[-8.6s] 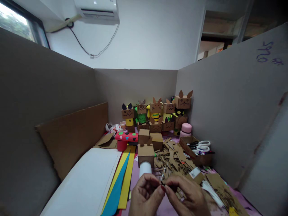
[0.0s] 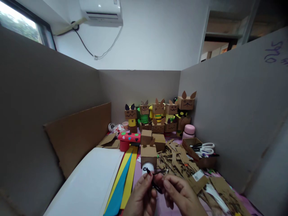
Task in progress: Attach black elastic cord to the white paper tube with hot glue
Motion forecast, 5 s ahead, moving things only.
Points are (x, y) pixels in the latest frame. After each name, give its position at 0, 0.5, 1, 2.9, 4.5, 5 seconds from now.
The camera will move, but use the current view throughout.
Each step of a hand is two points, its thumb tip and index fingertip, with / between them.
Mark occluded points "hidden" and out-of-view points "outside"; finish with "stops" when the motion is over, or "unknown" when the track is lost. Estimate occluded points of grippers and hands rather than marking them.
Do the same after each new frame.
black elastic cord: (153, 180) (153, 178) (156, 180) (168, 185) (178, 209) (168, 185)
right hand: (163, 184)/(157, 189) (165, 183)/(162, 191) (167, 192)/(163, 181) (170, 177)/(166, 181) (169, 195)/(172, 202) (176, 189)/(179, 195)

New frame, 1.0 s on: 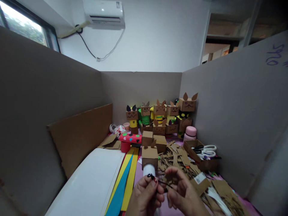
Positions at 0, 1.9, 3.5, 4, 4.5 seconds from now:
black elastic cord: (158, 181) (169, 187) (180, 211) (169, 187) (162, 180)
right hand: (168, 194)/(164, 182) (172, 178)/(168, 183) (170, 197)/(173, 204) (178, 191)/(180, 197) (171, 190)/(172, 199)

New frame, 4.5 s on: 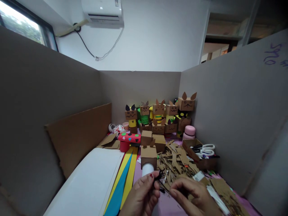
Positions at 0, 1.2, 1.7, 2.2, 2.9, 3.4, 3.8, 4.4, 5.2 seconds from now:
black elastic cord: (161, 179) (156, 181) (162, 190) (169, 199) (164, 187) (165, 184) (165, 184) (163, 181) (163, 182)
left hand: (157, 176)/(156, 175) (159, 178)/(157, 178) (171, 195)/(174, 202) (176, 196)/(168, 206) (166, 182)/(161, 189) (168, 183)/(165, 187) unknown
right hand: (169, 189)/(171, 198) (169, 199)/(172, 206) (170, 211)/(171, 215) (168, 190)/(169, 197) (164, 191)/(162, 195) (166, 183)/(166, 190) (167, 181)/(169, 190) (167, 188)/(164, 195) (169, 187)/(162, 189)

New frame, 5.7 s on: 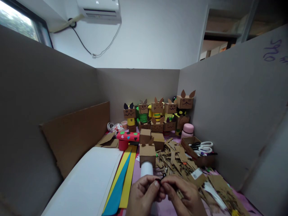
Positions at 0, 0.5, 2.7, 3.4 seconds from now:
black elastic cord: (161, 180) (159, 183) (164, 184) (161, 186)

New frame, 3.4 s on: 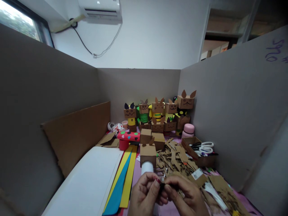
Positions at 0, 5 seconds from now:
right hand: (166, 187)/(163, 192) (162, 192)/(160, 177)

